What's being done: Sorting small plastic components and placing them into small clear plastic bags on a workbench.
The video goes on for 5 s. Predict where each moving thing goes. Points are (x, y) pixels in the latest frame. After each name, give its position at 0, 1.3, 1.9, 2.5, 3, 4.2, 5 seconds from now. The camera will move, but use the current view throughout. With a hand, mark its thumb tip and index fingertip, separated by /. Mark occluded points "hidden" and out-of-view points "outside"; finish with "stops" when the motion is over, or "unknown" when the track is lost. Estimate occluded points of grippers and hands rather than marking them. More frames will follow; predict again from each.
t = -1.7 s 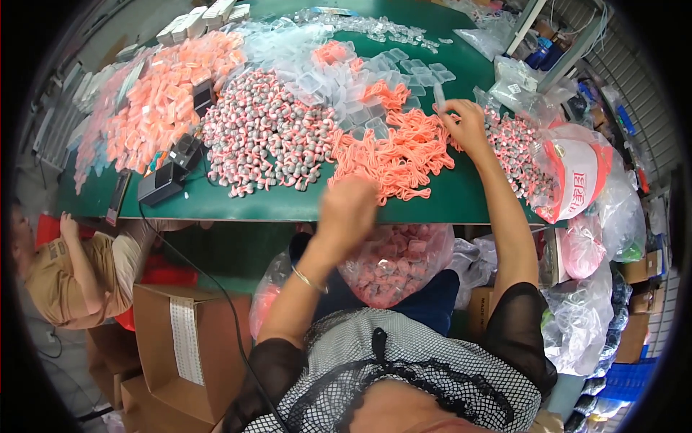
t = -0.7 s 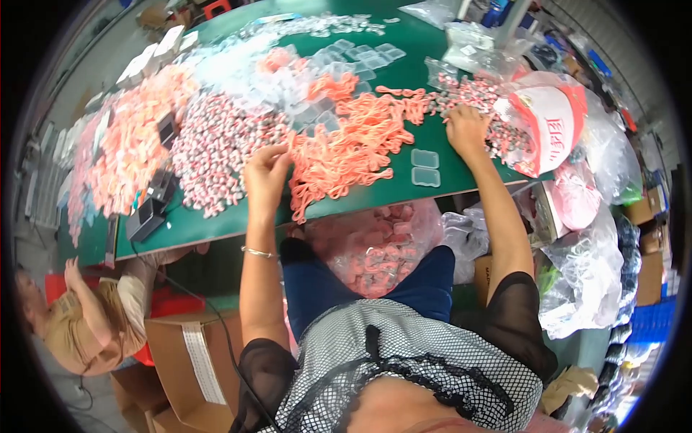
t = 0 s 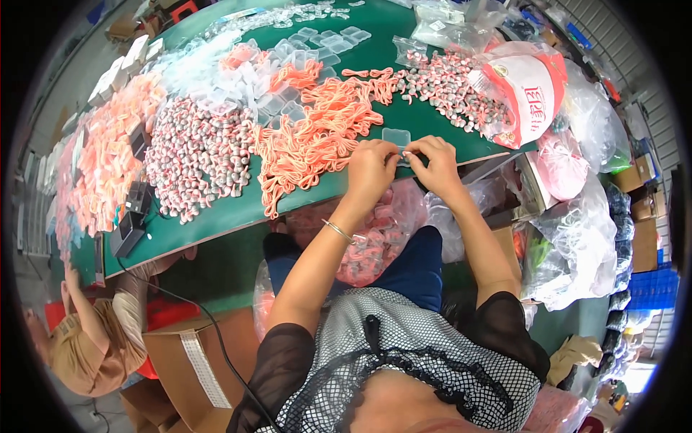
clear hinged plastic case: (397, 145) (397, 148) (394, 149) (401, 149) (398, 156) (394, 153) (401, 165)
coiled orange cord: hidden (402, 115) (394, 156) (401, 155) (394, 159) (393, 156) hidden
left hand: (397, 156)/(395, 151) (398, 169)/(390, 136) (396, 173)/(390, 150) (398, 171)/(391, 145) (390, 165)/(381, 144) (383, 163)/(378, 150) (393, 173)/(386, 163)
right hand: (408, 155)/(410, 152) (415, 116)/(413, 110) (410, 162)/(401, 154) (405, 143)/(404, 130) (407, 158)/(410, 149) (404, 169)/(406, 159) (397, 164)/(392, 156)

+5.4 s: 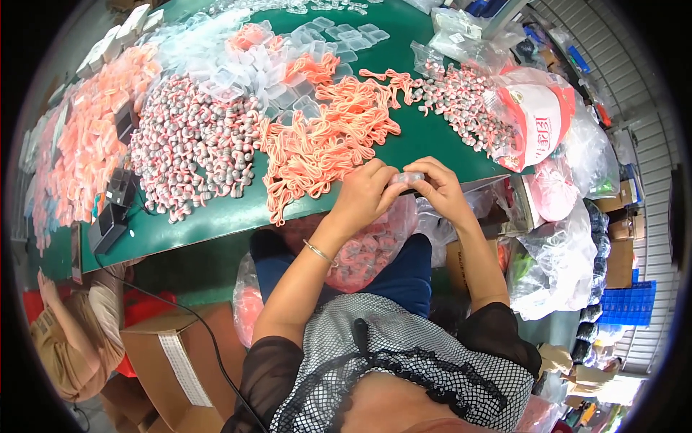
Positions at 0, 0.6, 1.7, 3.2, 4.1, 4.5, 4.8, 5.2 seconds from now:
clear hinged plastic case: hidden hidden (329, 81) (402, 167) stops
gray and pink earplugs: hidden hidden hidden hidden (387, 164) (406, 172) (406, 176) (406, 181)
gray and pink nose clip: hidden hidden hidden hidden hidden (419, 170) (405, 172) (412, 180)
left hand: (403, 185)/(396, 174) (396, 184)/(387, 174) (346, 244)/(350, 236) (250, 144)/(248, 140) (386, 165)/(389, 159) (405, 173)/(403, 170) (403, 177)/(402, 171) (401, 188)/(397, 173)
right hand: (412, 181)/(407, 170) (401, 176)/(396, 169) (338, 71)/(341, 62) (422, 108)/(423, 103) (432, 144)/(429, 138) (420, 169)/(422, 164) (408, 179)/(410, 174) (414, 152)/(413, 145)

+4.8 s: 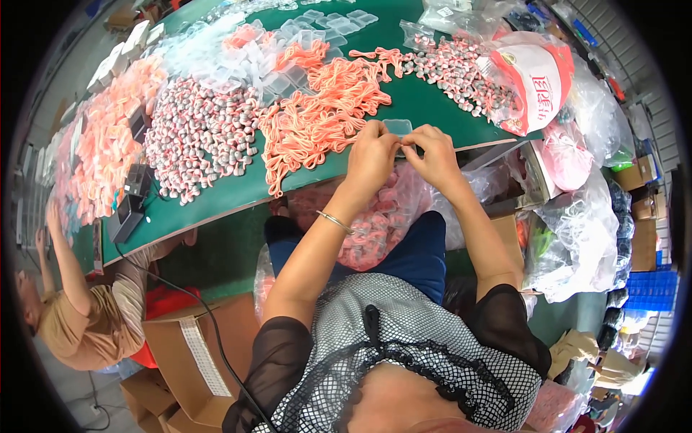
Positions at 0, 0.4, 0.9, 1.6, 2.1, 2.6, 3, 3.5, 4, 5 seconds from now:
coiled orange cord: hidden hidden (401, 100) (401, 142) (401, 146) (405, 143) (401, 144) (401, 145) (396, 145) hidden
left hand: (398, 145)/(397, 140) (397, 156)/(392, 142) (399, 161)/(392, 133) (399, 161)/(392, 137) (399, 160)/(396, 138) (400, 160)/(396, 138) (400, 158)/(388, 128) (398, 157)/(389, 141) (388, 160)/(383, 143) (394, 158)/(388, 147)
right hand: (405, 148)/(406, 143) (407, 120)/(406, 114) (410, 102)/(410, 96) (414, 143)/(409, 137) (419, 150)/(411, 136) (408, 125)/(406, 110) (416, 138)/(416, 130) (415, 144)/(417, 135) (409, 154)/(408, 145) (384, 207)/(385, 194)

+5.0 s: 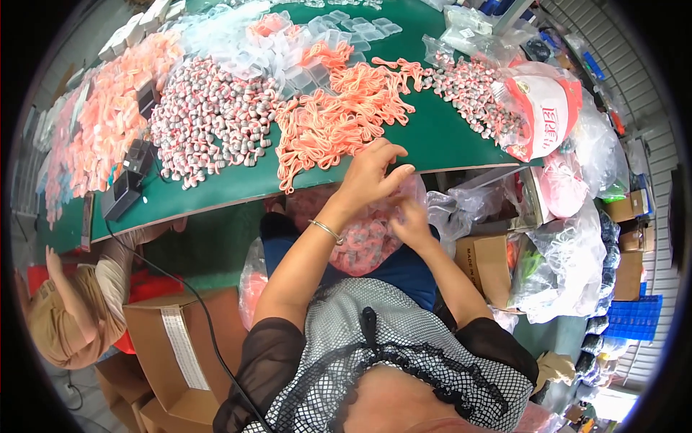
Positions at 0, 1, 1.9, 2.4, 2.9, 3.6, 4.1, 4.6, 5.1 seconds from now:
clear hinged plastic case: hidden hidden (320, 96) (432, 101) (432, 139) stops
gray and pink earplugs: hidden hidden hidden hidden hidden hidden (293, 99) (420, 139) hidden
gray and pink nose clip: hidden hidden hidden hidden hidden hidden (453, 121) (440, 145) (434, 152)
left hand: (408, 168)/(403, 157) (408, 168)/(412, 158) (405, 165)/(408, 161) (403, 160)/(403, 157) (387, 143)/(388, 136) (289, 111)/(287, 111) (292, 101)/(288, 101) (422, 140)/(421, 136) (427, 151)/(421, 145)
right hand: (388, 215)/(390, 203) (313, 107)/(309, 96) (331, 82)/(331, 76) (447, 102)/(448, 94) (445, 115)/(449, 118) (446, 107)/(448, 105) (454, 122)/(454, 114) (439, 146)/(443, 142) (440, 149)/(441, 145)

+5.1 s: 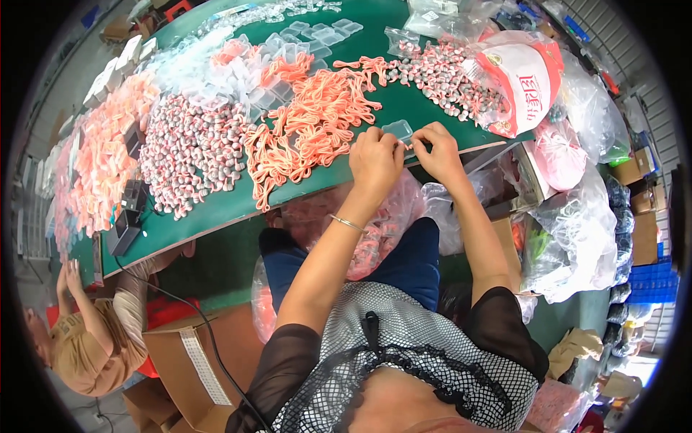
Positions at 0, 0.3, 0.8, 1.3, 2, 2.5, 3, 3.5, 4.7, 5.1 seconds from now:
clear hinged plastic case: (399, 136) (397, 139) (394, 140) (394, 140) (394, 142) (393, 140) (397, 141) (401, 143) (398, 150) (399, 153)
coiled orange cord: hidden hidden hidden hidden (390, 103) (396, 149) (399, 150) stops
left hand: (400, 146)/(393, 141) (402, 157)/(399, 145) (402, 161)/(396, 148) (400, 163)/(394, 152) (399, 165)/(393, 138) (397, 166)/(390, 138) (399, 164)/(395, 142) (399, 164)/(394, 137) (392, 155)/(385, 153) (387, 174)/(385, 146)
right hand: (415, 141)/(415, 137) (415, 143)/(414, 141) (410, 150)/(410, 144) (411, 150)/(411, 145) (397, 107)/(395, 103) (411, 148)/(406, 144) (413, 149)/(411, 145) (409, 137)/(409, 125) (407, 159)/(412, 152) (405, 166)/(409, 154)

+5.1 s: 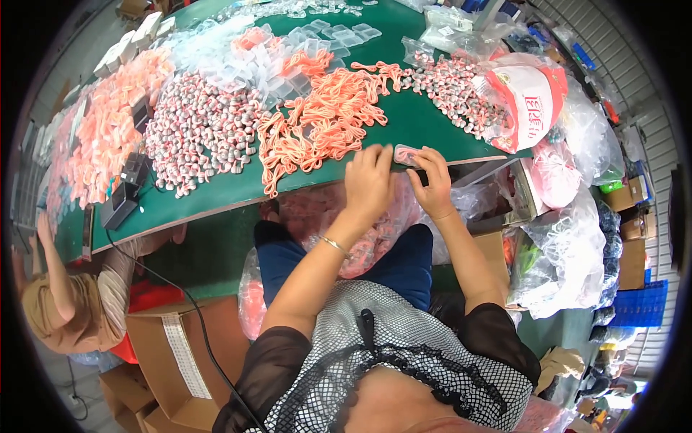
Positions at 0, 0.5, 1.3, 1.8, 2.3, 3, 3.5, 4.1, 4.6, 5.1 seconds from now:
clear hinged plastic case: (408, 156) (408, 167) (404, 173) (402, 186) hidden hidden hidden hidden hidden hidden
clear hinged plastic case: hidden hidden hidden hidden hidden hidden (350, 71) (390, 79) (405, 142) (400, 143)
left hand: (394, 175)/(395, 148) (399, 174)/(398, 159) (402, 180)/(395, 167) (395, 166)/(390, 160) (390, 161)/(390, 158) (389, 166)/(388, 164) (395, 172)/(394, 168) (388, 164)/(388, 160) (261, 118)/(262, 113) (265, 115)/(262, 117)
right hand: (411, 169)/(416, 158) (407, 173)/(413, 161) (406, 180)/(407, 167) (399, 191)/(396, 176) (380, 209)/(377, 205) (364, 74)/(359, 67) (344, 84)/(343, 62) (386, 85)/(390, 76) (426, 159)/(414, 150) (441, 140)/(430, 133)

